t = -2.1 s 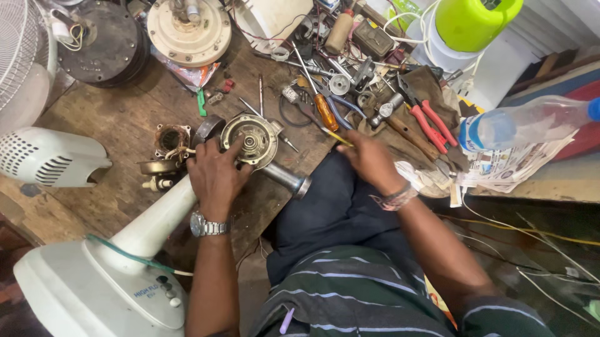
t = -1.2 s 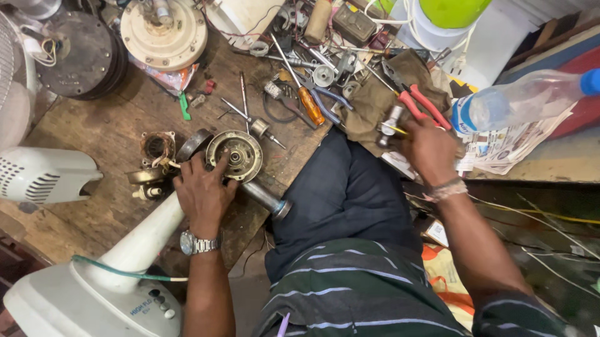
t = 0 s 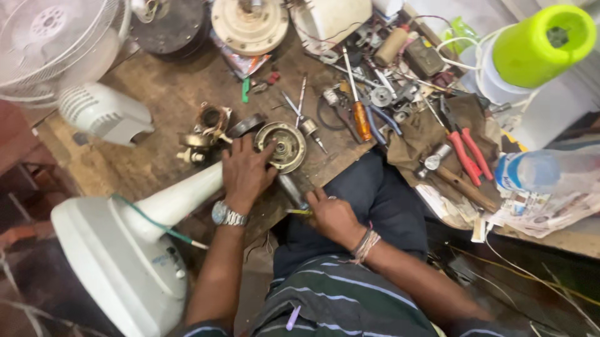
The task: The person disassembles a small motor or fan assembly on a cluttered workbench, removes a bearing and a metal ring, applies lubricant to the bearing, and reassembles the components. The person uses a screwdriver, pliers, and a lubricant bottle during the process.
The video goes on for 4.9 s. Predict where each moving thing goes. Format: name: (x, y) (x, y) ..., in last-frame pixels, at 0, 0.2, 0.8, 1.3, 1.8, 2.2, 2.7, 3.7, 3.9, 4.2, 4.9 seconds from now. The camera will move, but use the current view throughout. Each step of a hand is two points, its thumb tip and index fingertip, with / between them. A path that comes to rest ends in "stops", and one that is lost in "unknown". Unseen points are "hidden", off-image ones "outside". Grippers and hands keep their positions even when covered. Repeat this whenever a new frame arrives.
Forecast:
small yellow screwdriver: (300, 213) (307, 205) (334, 184) (339, 160) (334, 176) (344, 140) (339, 157) (313, 165) (315, 174) (328, 160) (304, 152)
steel post with round base: (284, 181) (282, 181) (290, 172) (305, 158) (309, 171) (319, 150) (314, 154) (262, 110) (267, 109) (279, 110) (267, 115)
white fan base with motor housing: (150, 219) (155, 216) (159, 212) (161, 209) (160, 215) (160, 214) (158, 210) (145, 225) (148, 222) (150, 222) (157, 217)
left hand: (273, 169)/(274, 140) (278, 169)/(278, 140) (280, 158)/(281, 132) (283, 158)/(283, 124) (287, 165)/(287, 137) (285, 167)/(286, 129) (288, 161)/(286, 122) (269, 165)/(263, 130) (271, 157)/(265, 125) (270, 167)/(268, 137) (272, 169)/(273, 139)
right hand: (310, 218)/(311, 199) (318, 213)/(316, 199) (338, 190)/(333, 176) (349, 161)/(344, 152) (338, 182)/(338, 167) (353, 154)/(344, 133) (345, 165)/(338, 148) (315, 170)/(315, 156) (323, 176)/(316, 155) (341, 156)/(328, 148) (310, 162)/(306, 145)

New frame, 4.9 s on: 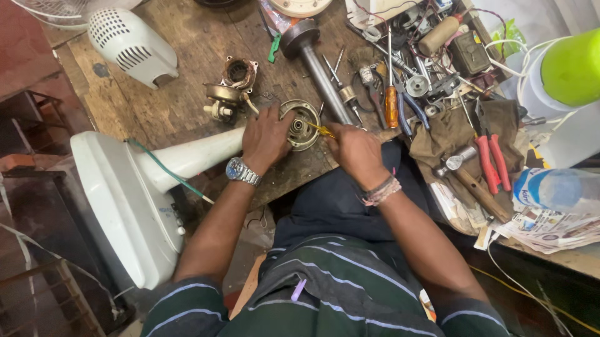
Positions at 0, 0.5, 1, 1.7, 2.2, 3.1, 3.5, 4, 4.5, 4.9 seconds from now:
left hand: (286, 142)/(293, 111) (283, 131)/(286, 99) (282, 126)/(286, 105) (284, 131)/(291, 107) stops
right hand: (328, 142)/(326, 123) (321, 128)/(322, 124) (313, 124)/(323, 127) (325, 133)/(322, 126) (318, 132)/(315, 123) (316, 130)/(314, 122) (315, 124)/(312, 121) (311, 131)/(312, 135) (312, 129)/(311, 123) (315, 133)/(313, 123)

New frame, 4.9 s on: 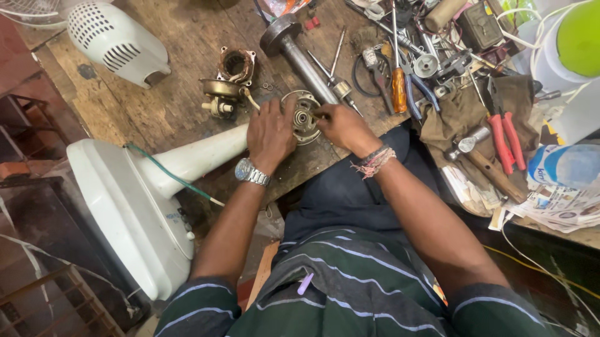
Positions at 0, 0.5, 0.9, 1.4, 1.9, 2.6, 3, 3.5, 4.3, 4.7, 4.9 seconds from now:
left hand: (286, 122)/(293, 94) (287, 126)/(297, 110) (289, 125)/(297, 113) (288, 127)/(298, 112) (286, 125)/(295, 111) (291, 121)/(298, 108) (297, 118)/(299, 111) (287, 126)/(294, 109) (285, 134)/(292, 107) (286, 128)/(295, 108) (288, 129)/(296, 109)

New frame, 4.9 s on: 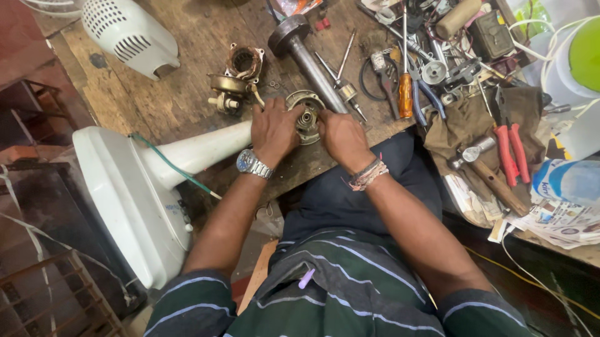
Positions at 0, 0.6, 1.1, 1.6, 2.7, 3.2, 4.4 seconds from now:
small yellow screwdriver: hidden hidden hidden (334, 108) (314, 104) (394, 126) (299, 113)
round metal bearing retainer ring: (307, 117) (307, 117) (307, 117) (307, 117) (306, 116) (383, 122) (379, 126)
left hand: (293, 129)/(302, 109) (292, 122)/(302, 112) (292, 124)/(301, 111) (290, 126)/(297, 100) (296, 133)/(284, 99) stops
right hand: (321, 120)/(320, 117) (320, 114)/(321, 109) (320, 104)/(324, 103) (340, 116)/(339, 105) (318, 117)/(318, 102) (380, 130)/(393, 115) (309, 124)/(302, 111)

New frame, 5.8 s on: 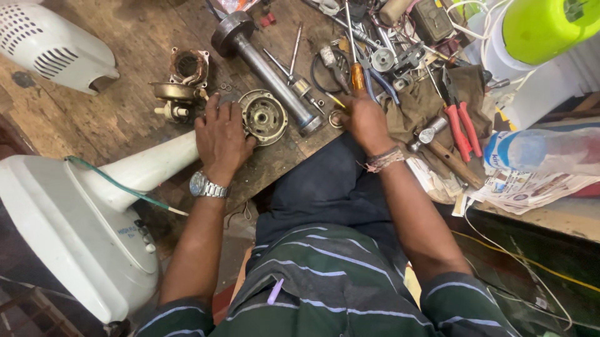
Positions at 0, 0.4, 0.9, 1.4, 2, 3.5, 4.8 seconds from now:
small yellow screwdriver: (337, 101) (351, 65) (348, 79) stops
left hand: (253, 139)/(236, 103) (253, 139)/(236, 102) (254, 137)/(238, 101) (251, 137)/(236, 100) (237, 121)/(222, 88) (328, 137)/(326, 113) (307, 73)/(284, 43)
right hand: (339, 116)/(345, 104) (359, 75)/(356, 57) (287, 114)/(282, 107) (347, 110)/(348, 102) (314, 152)/(309, 140) (284, 32)/(291, 11) (334, 66)/(335, 55)

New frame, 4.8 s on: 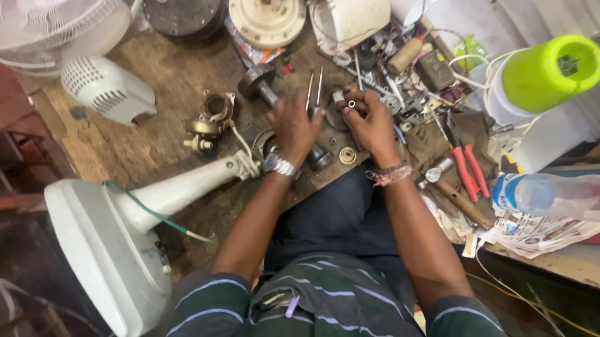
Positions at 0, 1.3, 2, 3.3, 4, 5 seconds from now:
round metal bearing retainer ring: (347, 155) (347, 155) (347, 155) hidden (348, 154) (302, 164)
small metal bush bearing: (352, 104) (279, 150) stops
left hand: (322, 113)/(302, 86) (275, 172)/(269, 132) (277, 171)/(271, 131) (274, 173)/(268, 133) (276, 173)/(266, 132) (296, 167)/(298, 159)
right hand: (346, 108)/(348, 98) (291, 153)/(297, 156) (289, 153)/(286, 147) (339, 143)/(338, 134) (347, 165)/(349, 155) (312, 164)/(306, 160)

